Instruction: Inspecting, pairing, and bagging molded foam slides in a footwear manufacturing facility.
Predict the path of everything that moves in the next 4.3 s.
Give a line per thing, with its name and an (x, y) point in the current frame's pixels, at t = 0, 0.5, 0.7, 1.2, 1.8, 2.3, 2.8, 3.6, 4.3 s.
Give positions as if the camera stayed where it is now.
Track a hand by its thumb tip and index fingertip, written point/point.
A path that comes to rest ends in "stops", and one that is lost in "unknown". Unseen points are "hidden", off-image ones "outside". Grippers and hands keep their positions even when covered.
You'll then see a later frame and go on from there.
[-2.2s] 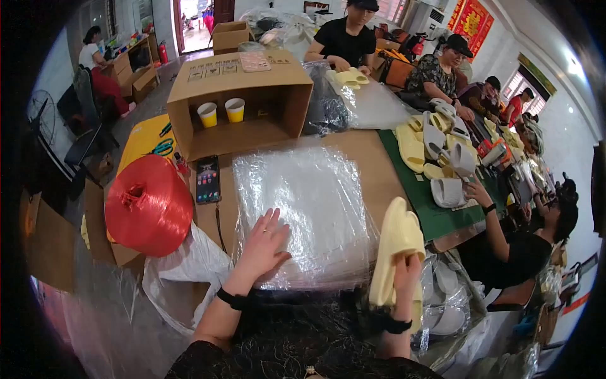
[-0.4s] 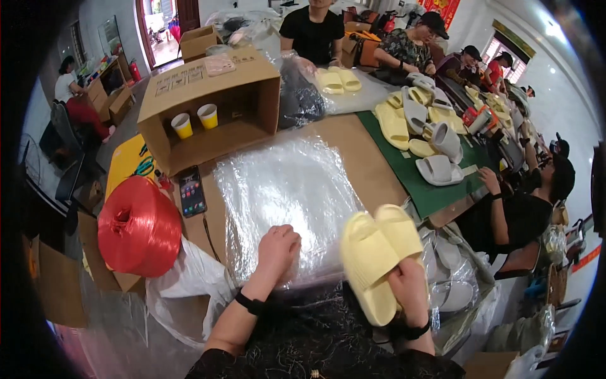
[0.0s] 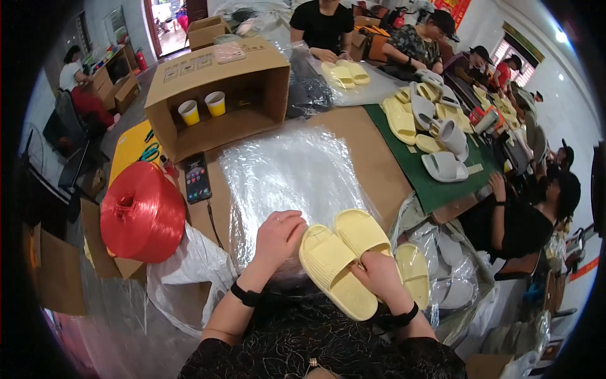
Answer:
pair of yellow foam slides: (348, 261) (311, 215) (311, 187) (305, 193) (306, 190) (364, 200) (428, 267) (428, 264) (452, 255)
clear plastic bag: (292, 199) (298, 212) (301, 206) (302, 210) (304, 203) (351, 208) (420, 273) (414, 269) (422, 267)
left hand: (303, 226)/(303, 221) (326, 254)/(327, 246) (319, 260)/(320, 253) (276, 227)/(265, 207) (280, 230)/(261, 204) (269, 227)/(255, 201) stops
right hand: (350, 269)/(361, 267) (314, 217)/(325, 219) (310, 187)/(322, 192) (335, 288)/(326, 276) (299, 186)/(314, 189) (358, 196)/(363, 198) (430, 272)/(433, 274) (419, 260)/(422, 259) (363, 268)/(372, 270)

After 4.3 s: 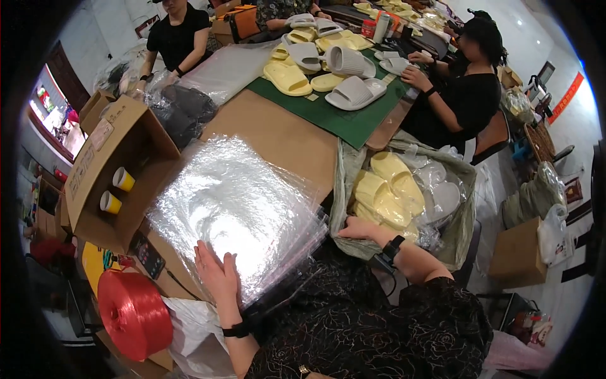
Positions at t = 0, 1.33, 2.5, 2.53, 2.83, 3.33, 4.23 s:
pair of light gray foam slides: (354, 83) (352, 89) (286, 138) (288, 137) (286, 140) (262, 124) (236, 220)
right hand: (336, 233)/(347, 228) (356, 105)/(360, 96) (287, 148)/(296, 149) (289, 147)/(297, 148) (297, 134)/(295, 112) (281, 122)/(281, 112) (243, 225)/(246, 205)

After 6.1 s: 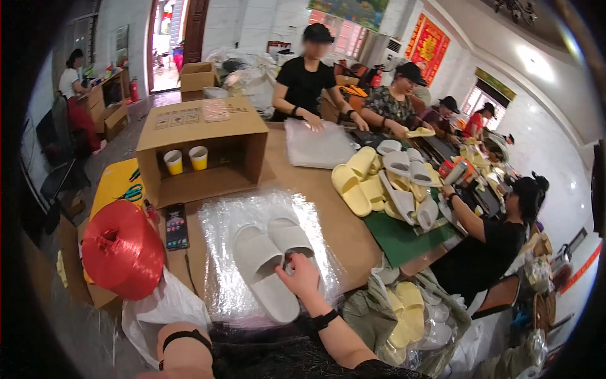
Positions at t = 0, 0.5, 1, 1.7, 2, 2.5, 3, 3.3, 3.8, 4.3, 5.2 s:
pair of light gray foam slides: (276, 265) (281, 260) (278, 265) (281, 263) (279, 266) (281, 265) (283, 265) (279, 265) (280, 265) (356, 279) (393, 275)
right hand: (279, 267)/(290, 259) (282, 266)/(294, 260) (281, 266)/(292, 261) (280, 267)/(292, 260) (279, 268)/(291, 262) (279, 268)/(290, 260) (281, 268)/(291, 260) (279, 268)/(289, 261) (280, 267)/(288, 259) (358, 293)/(367, 283) (364, 348)/(368, 335)

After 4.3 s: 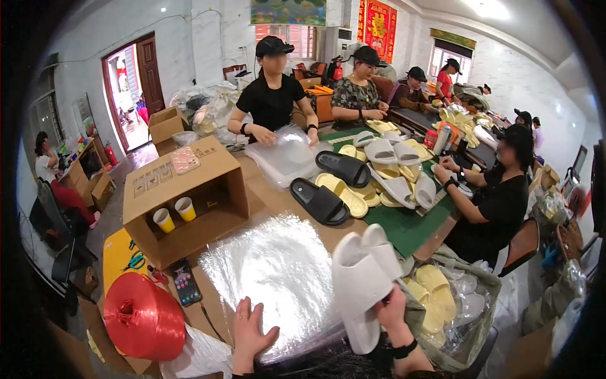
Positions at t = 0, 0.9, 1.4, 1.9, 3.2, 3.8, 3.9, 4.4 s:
pair of light gray foam slides: (366, 282) (404, 264) (412, 274) (403, 261) (388, 292) (377, 295) (379, 294) (399, 282)
left hand: (278, 329)/(260, 306) (306, 339)/(295, 316) (305, 336)/(297, 317) (309, 342)/(294, 313) (309, 339)/(298, 310) (299, 339)/(299, 316) (297, 342)/(299, 320) (294, 339)/(290, 324)
right hand: (373, 295)/(379, 283) (398, 343)/(398, 329) (407, 306)/(403, 293) (405, 283)/(397, 272) (393, 301)/(395, 287) (383, 294)/(380, 283) (381, 292)/(377, 281) (401, 287)/(397, 279)

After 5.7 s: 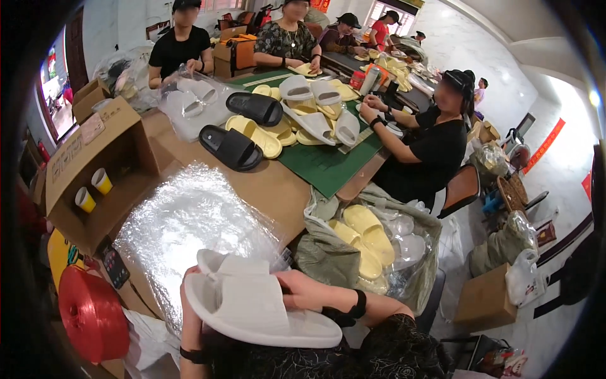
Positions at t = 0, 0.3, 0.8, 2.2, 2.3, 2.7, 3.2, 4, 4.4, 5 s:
pair of light gray foam slides: (256, 298) (281, 265) (366, 198) (281, 282) (282, 281) (273, 271) (262, 274) (226, 229) (219, 222) (217, 227)
clear plastic bag: (199, 237) (199, 237) (199, 237) (199, 237) (199, 237) (199, 237) (189, 240) (231, 239) (224, 237) (219, 239)
left hand: (200, 282)/(201, 273) (201, 272)/(205, 265) (200, 278)/(204, 271) (231, 286)/(234, 264) (233, 293)/(239, 272) (223, 289)/(227, 268) (240, 296)/(249, 276) (259, 318)/(235, 281) (226, 302)/(195, 269) (221, 313)/(195, 278)
right hand: (273, 301)/(263, 288) (297, 258)/(294, 246) (364, 209)/(365, 196) (281, 303)/(284, 289) (274, 298)/(279, 286) (266, 285)/(273, 274) (265, 284)/(270, 275) (216, 222)/(224, 218) (222, 223)/(230, 218) (212, 226)/(220, 213)

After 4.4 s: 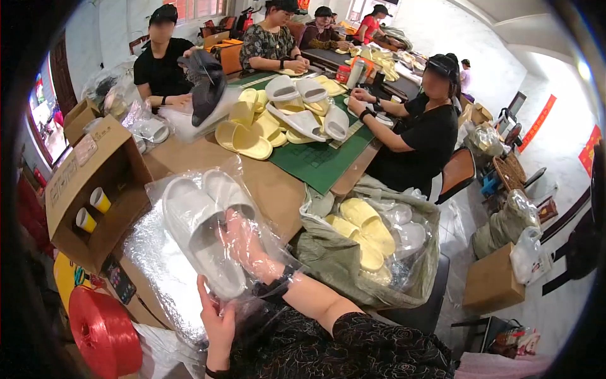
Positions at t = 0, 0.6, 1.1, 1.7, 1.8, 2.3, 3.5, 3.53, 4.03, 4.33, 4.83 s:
pair of light gray foam slides: (214, 227) (213, 233) (209, 237) (207, 236) (208, 234) (258, 214) (370, 214) stops
clear plastic bag: (221, 242) (215, 244) (212, 249) (211, 243) (212, 242) (261, 222) (372, 219) stops
pair of gray ribbed foam slides: hidden hidden hidden (365, 108) (365, 108) (365, 108) (365, 108) (365, 108) (301, 108) (273, 134) (265, 144)
left hand: (229, 306)/(196, 277) (226, 317)/(197, 285) (184, 293)/(166, 264) (201, 291)/(184, 268) (202, 287)/(183, 266) (201, 287)/(178, 264) (207, 290)/(179, 267) (207, 291)/(179, 267) (217, 287)/(185, 267) (212, 295)/(182, 273) (211, 291)/(182, 269)
right hand: (218, 229)/(225, 222) (209, 232)/(215, 219) (270, 297)/(263, 296) (199, 239)/(215, 229) (200, 236)/(212, 229) (271, 218)/(272, 208) (342, 246)/(347, 230) (325, 246)/(328, 229) (290, 132)/(299, 128) (306, 137)/(306, 120) (261, 171)/(257, 141)

